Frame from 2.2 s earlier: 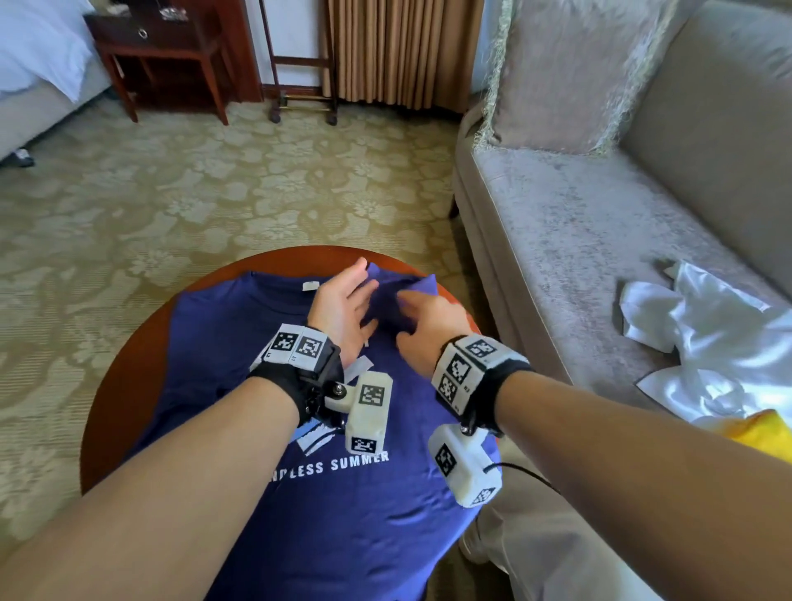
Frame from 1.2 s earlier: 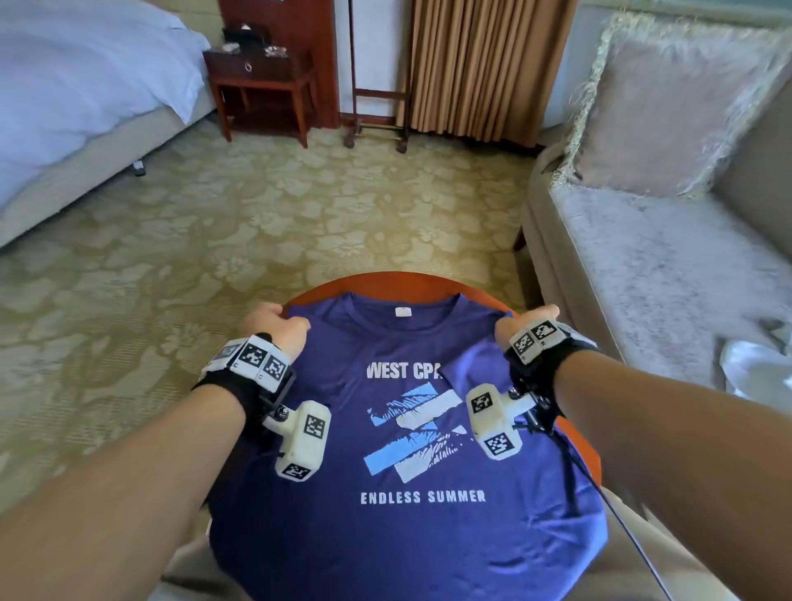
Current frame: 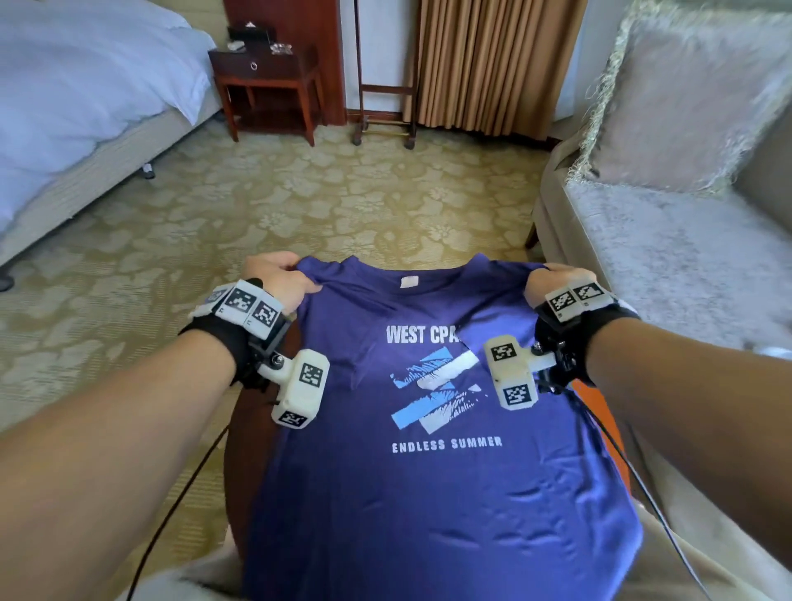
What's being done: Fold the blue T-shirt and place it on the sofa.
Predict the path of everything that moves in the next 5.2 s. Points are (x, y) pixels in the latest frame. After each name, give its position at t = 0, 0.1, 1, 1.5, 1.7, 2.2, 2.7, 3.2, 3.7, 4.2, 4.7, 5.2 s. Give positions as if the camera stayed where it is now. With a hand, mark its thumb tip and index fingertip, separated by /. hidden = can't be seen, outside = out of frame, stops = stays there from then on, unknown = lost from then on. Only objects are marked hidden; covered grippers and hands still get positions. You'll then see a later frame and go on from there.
blue T-shirt: (439, 452) (438, 463) (431, 535) (445, 582) (438, 539) (439, 526) (437, 518) (430, 496) (428, 501) (432, 500) (441, 574) (439, 578)
left hand: (316, 289)/(316, 274) (307, 298)/(306, 283) (355, 502)/(350, 471) (358, 566)/(348, 535) (309, 448)/(298, 452) (309, 386)/(273, 390) (308, 386)/(304, 384) (318, 347)/(302, 346) (344, 471)/(318, 452) (307, 481)/(245, 475) outside outside/(201, 598)

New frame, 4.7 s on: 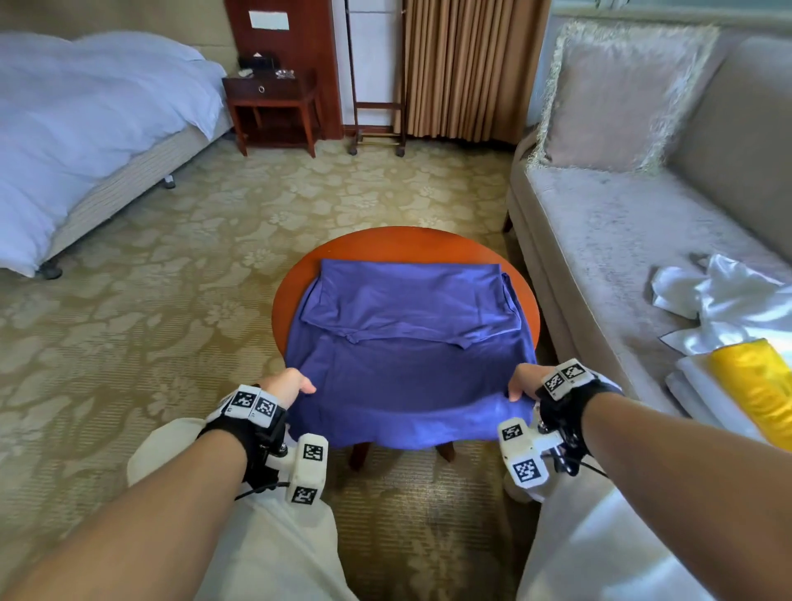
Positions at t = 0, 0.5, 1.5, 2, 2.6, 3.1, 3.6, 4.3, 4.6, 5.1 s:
blue T-shirt: (411, 353) (410, 356) (413, 330) (413, 315) (412, 299) (412, 310) (404, 300) (405, 300) (395, 308) (408, 308)
left hand: (313, 392)/(302, 398) (297, 378)/(265, 387) (278, 334)/(278, 328) (286, 294)/(285, 275) (302, 248)/(298, 255) (314, 266)/(309, 267) (334, 273)/(315, 265) (372, 327)/(340, 300) (352, 308)/(334, 304) (343, 339)/(324, 327)
right hand: (504, 397)/(517, 400) (522, 388)/(533, 391) (553, 328)/(569, 336) (559, 292)/(560, 284) (526, 243)/(527, 258) (505, 263)/(515, 273) (478, 275)/(506, 262) (451, 317)/(485, 286) (401, 312)/(447, 283) (414, 345)/(446, 286)

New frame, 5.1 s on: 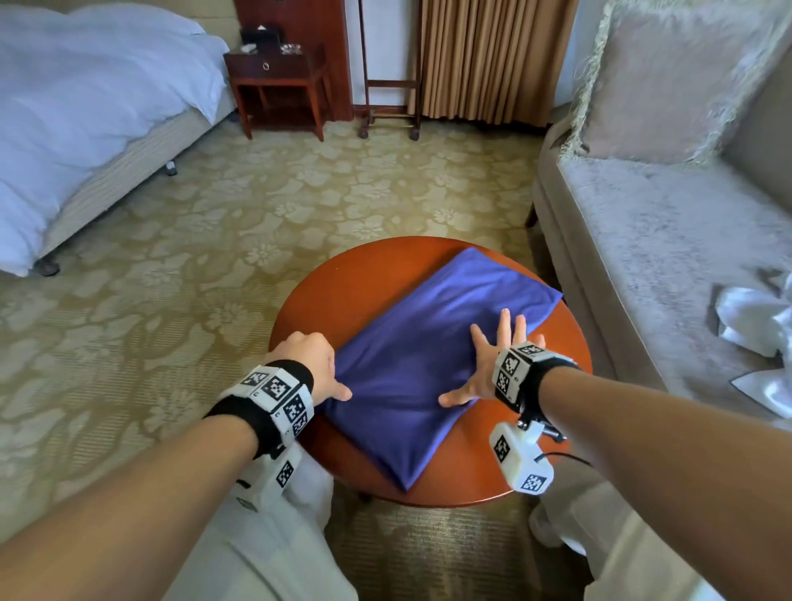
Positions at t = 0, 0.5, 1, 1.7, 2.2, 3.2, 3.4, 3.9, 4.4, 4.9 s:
blue T-shirt: (431, 353) (462, 389) (465, 426) (502, 474) (490, 417) (457, 374) (455, 372) (454, 371) (458, 374) (453, 378)
left hand: (352, 392)/(329, 377) (412, 458)/(376, 459) (412, 505)/(388, 488) (431, 420)/(422, 400) (428, 371)/(426, 357) (420, 311)/(416, 315) (416, 308)/(413, 310) (407, 327)/(381, 310) (415, 412)/(387, 373) (405, 412)/(371, 389)
right hand: (439, 402)/(476, 321) (515, 418)/(594, 406) (524, 531)/(539, 520) (620, 454)/(644, 482) (595, 412)/(583, 371) (512, 321)/(528, 325) (503, 315)/(516, 317) (502, 325)/(526, 329) (493, 396)/(518, 401) (516, 417)/(534, 408)

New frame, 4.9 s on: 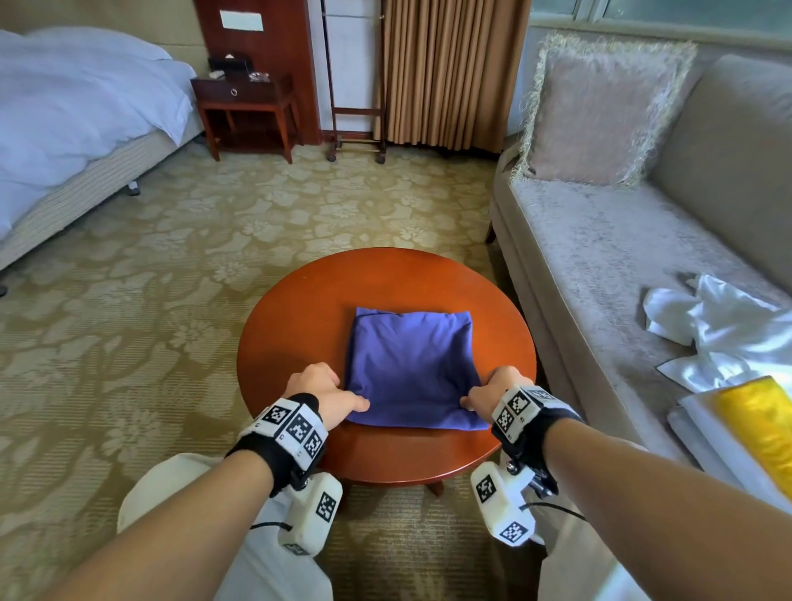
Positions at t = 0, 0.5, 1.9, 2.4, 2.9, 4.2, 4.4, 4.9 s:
blue T-shirt: (412, 369) (410, 369) (420, 408) (427, 408) (424, 404) (417, 377) (417, 372) (413, 365)
left hand: (369, 401)/(337, 383) (388, 351)/(386, 310) (364, 435)/(341, 432) (370, 424)/(369, 385) (358, 459)/(369, 419) (364, 357)/(351, 380) (373, 346)/(353, 350) (402, 368)/(399, 341)
right hand: (469, 400)/(485, 393) (414, 383)/(441, 321) (482, 445)/(483, 449) (491, 407)/(491, 382) (483, 434)/(479, 408) (470, 352)/(483, 362) (468, 348)/(499, 344) (404, 386)/(412, 349)

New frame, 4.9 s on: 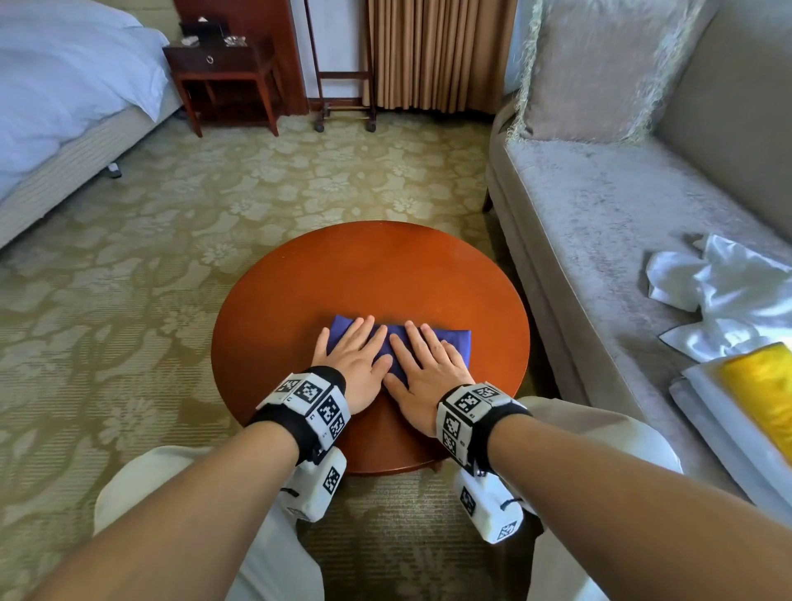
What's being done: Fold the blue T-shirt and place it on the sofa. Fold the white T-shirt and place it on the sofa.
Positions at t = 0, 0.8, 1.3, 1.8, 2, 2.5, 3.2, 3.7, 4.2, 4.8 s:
blue T-shirt: (396, 347) (406, 373) (438, 409) (609, 412) outside outside outside outside stops
white T-shirt: (733, 283) (733, 283) (733, 283) (733, 283) (733, 283) (733, 283) (733, 283) (733, 283) (747, 311) (762, 304)
left hand: (385, 350)/(383, 322) (366, 353)/(330, 351) (397, 378)/(364, 362) (550, 379)/(511, 379) (725, 412)/(686, 408) outside outside outside (786, 303)/(784, 303) outside
right hand: (387, 370)/(396, 329) (462, 373)/(504, 347) (494, 426)/(493, 417) (705, 440)/(741, 450) outside outside outside outside outside outside

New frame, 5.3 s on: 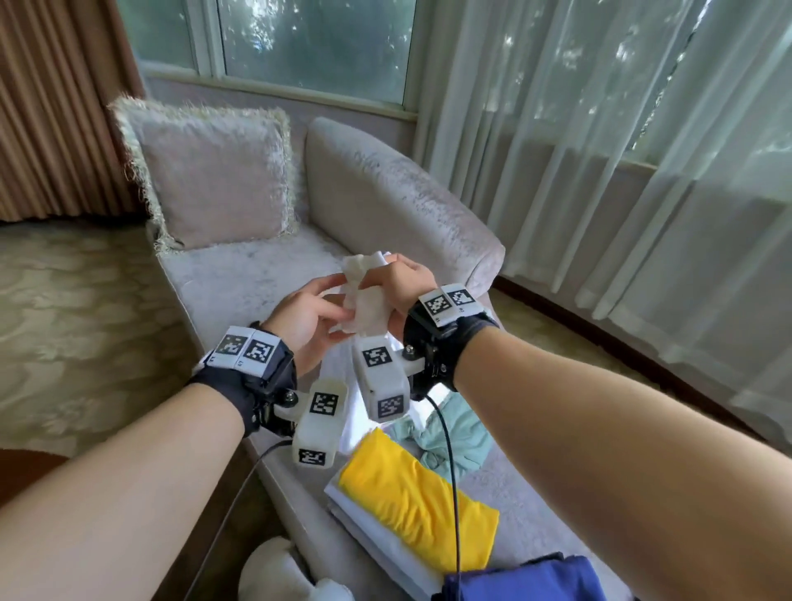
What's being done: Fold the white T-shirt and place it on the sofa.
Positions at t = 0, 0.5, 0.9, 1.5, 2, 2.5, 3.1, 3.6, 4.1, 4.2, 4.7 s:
white T-shirt: (359, 328) (167, 360) outside outside outside outside outside outside outside outside outside
left hand: (344, 323)/(353, 283) (67, 259)/(88, 223) unknown
right hand: (363, 289)/(374, 274) outside/(60, 148) unknown

